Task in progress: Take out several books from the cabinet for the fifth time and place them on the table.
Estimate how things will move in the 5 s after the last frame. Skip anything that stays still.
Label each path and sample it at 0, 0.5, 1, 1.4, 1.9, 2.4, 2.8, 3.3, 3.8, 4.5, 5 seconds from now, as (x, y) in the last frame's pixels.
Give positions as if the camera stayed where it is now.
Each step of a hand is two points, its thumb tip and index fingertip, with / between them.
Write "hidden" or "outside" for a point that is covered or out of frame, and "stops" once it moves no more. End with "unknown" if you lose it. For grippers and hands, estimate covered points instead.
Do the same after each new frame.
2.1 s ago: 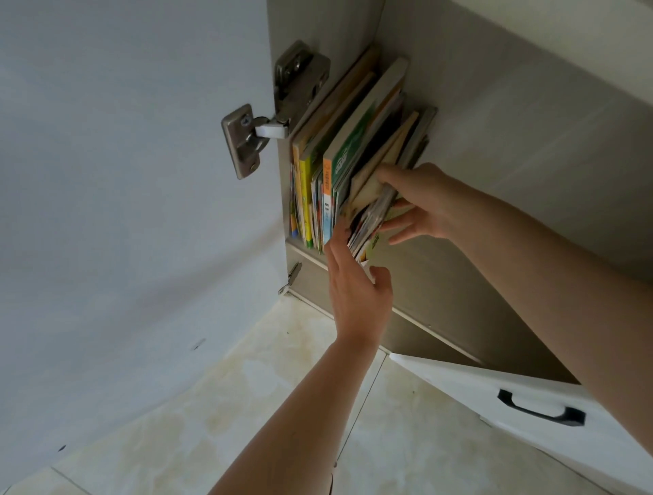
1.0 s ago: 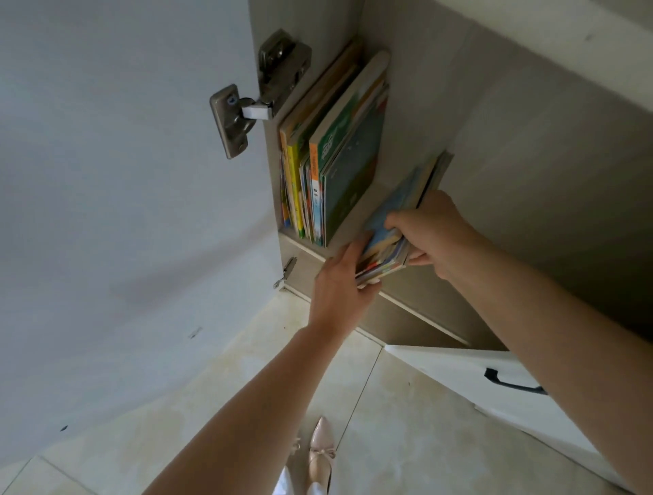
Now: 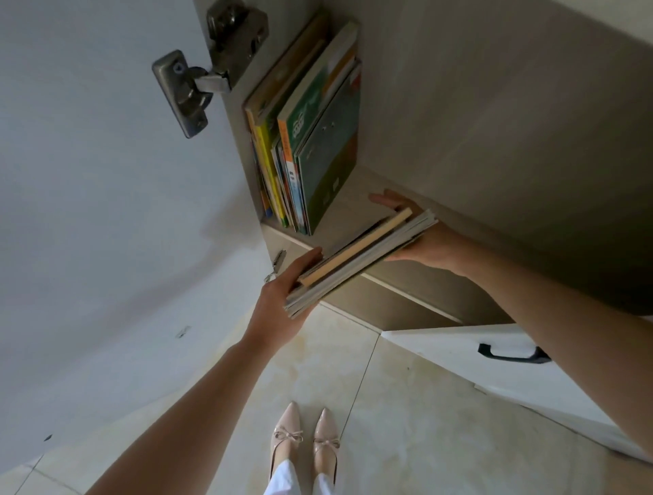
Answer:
book stack with lime-green cartoon cover: (359, 261) (344, 261) (318, 376) outside hidden hidden hidden hidden hidden hidden hidden
left hand: (327, 287)/(321, 250) (322, 294)/(316, 259) (240, 404)/(230, 357) unknown
right hand: (379, 259)/(369, 196) (382, 266)/(377, 241) (381, 390)/(360, 334) outside unknown

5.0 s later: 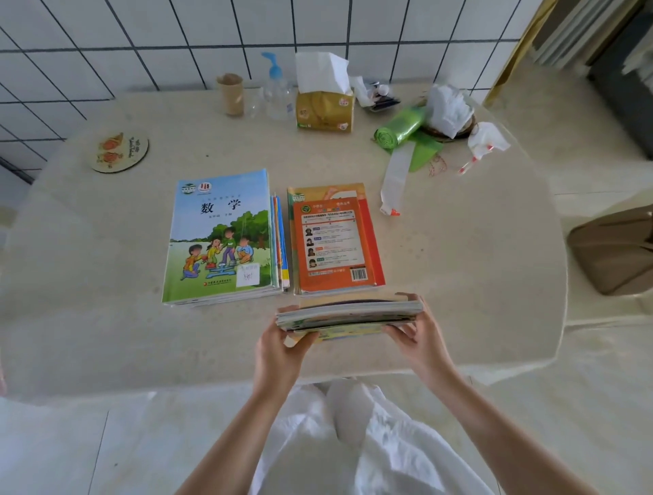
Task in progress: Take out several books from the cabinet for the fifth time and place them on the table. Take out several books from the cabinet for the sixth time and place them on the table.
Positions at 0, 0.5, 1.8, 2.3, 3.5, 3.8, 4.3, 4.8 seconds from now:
book stack with lime-green cartoon cover: (349, 316) (348, 315) (345, 239) (338, 241) (327, 237) (327, 237) hidden hidden
left hand: (316, 335)/(306, 325) (316, 343)/(310, 338) (311, 255)/(318, 244) (315, 251)/(300, 243) (378, 386)/(402, 381) outside outside unknown
right hand: (385, 329)/(387, 300) (378, 339)/(384, 303) (368, 232)/(371, 227) (365, 241)/(368, 226) (428, 447)/(440, 421) outside outside unknown

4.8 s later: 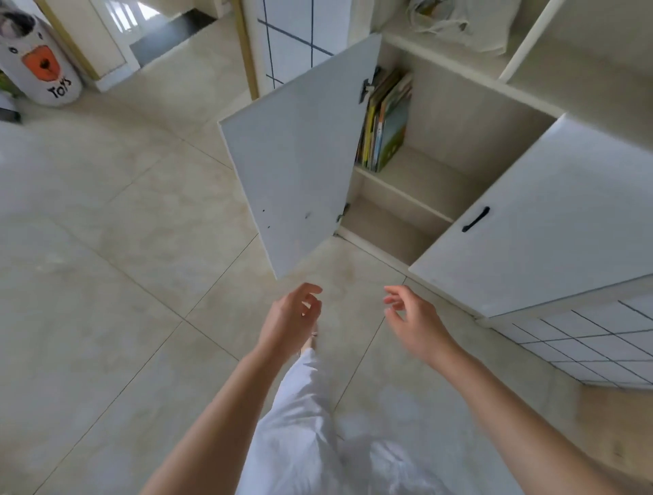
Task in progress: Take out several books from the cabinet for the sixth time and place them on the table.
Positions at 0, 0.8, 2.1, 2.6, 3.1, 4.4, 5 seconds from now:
book stack with sky-and-grass cover: (385, 120) (385, 120) (389, 116) (396, 118) (403, 121) (399, 151) (392, 165)
left hand: (316, 302)/(322, 293) (378, 151)/(375, 138) (388, 140)/(367, 123) (389, 147)/(383, 124) (394, 136)/(367, 124) (388, 169)/(375, 152) (378, 160)/(367, 167)
right hand: (388, 307)/(384, 290) (404, 119)/(403, 126) (398, 107)/(396, 109) (400, 102)/(403, 103) (406, 112)/(418, 108) (389, 137)/(405, 127) (409, 148)/(421, 124)

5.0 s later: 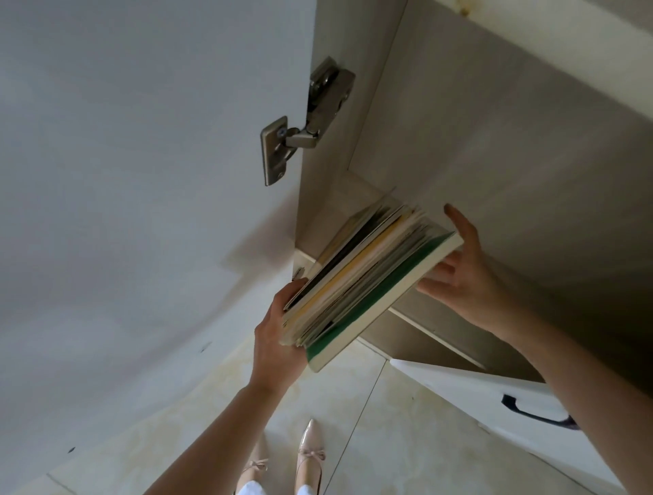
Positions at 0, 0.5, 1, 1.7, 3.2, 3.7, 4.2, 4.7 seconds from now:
book stack with sky-and-grass cover: (362, 281) (345, 275) (330, 270) outside hidden hidden hidden hidden

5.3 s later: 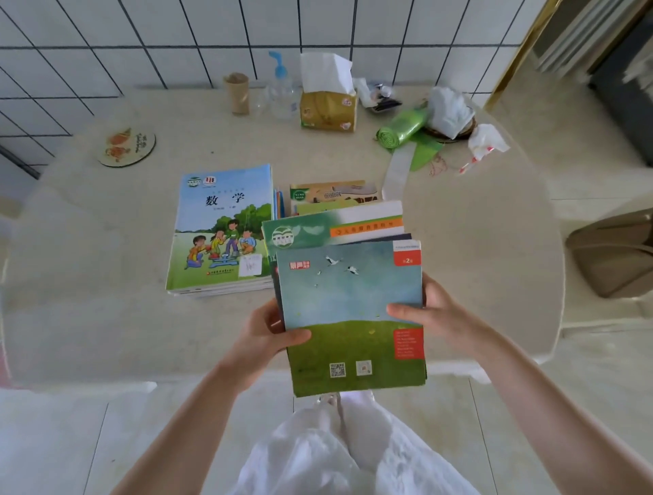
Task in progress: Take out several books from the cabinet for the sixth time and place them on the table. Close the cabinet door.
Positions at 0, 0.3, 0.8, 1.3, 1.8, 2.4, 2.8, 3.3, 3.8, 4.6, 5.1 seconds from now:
book stack with sky-and-grass cover: (349, 304) (353, 281) (350, 290) (352, 289) (346, 281) (370, 217) (344, 207) (338, 209) (341, 200) (348, 214) hidden
left hand: (312, 340)/(305, 305) (307, 329)/(298, 293) (312, 326)/(294, 293) (324, 316)/(299, 289) (324, 328)/(310, 299) (338, 232)/(324, 232) (324, 213)/(306, 221) (320, 216)/(291, 214) (318, 208)/(291, 179) (447, 359)/(464, 358) outside
right hand: (388, 313)/(387, 277) (391, 317)/(397, 279) (393, 323)/(395, 277) (386, 314)/(388, 261) (396, 310)/(393, 269) (404, 221)/(405, 222) (376, 208)/(385, 209) (371, 212)/(370, 209) (387, 207)/(392, 190) (493, 404)/(507, 380) outside

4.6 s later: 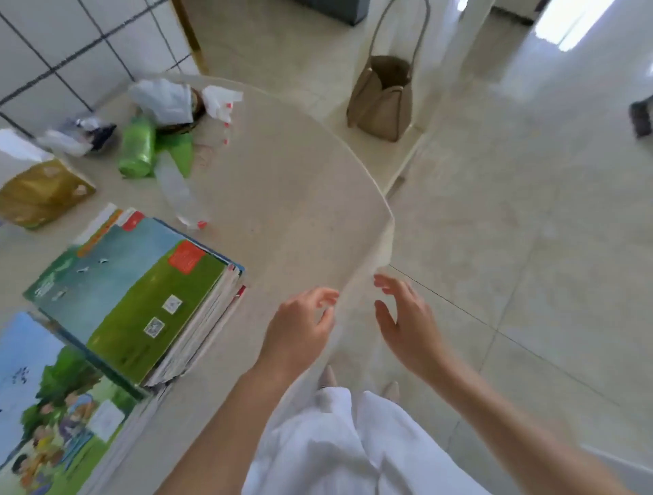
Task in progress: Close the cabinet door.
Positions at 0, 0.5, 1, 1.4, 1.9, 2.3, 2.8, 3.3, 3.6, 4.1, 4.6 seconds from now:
white cabinet door: (622, 475) (622, 475) (622, 475) (622, 475) outside outside outside outside outside outside outside
left hand: (330, 310)/(340, 296) (578, 442)/(605, 448) outside outside outside outside outside unknown
right hand: (381, 304)/(375, 279) outside outside outside outside outside outside unknown

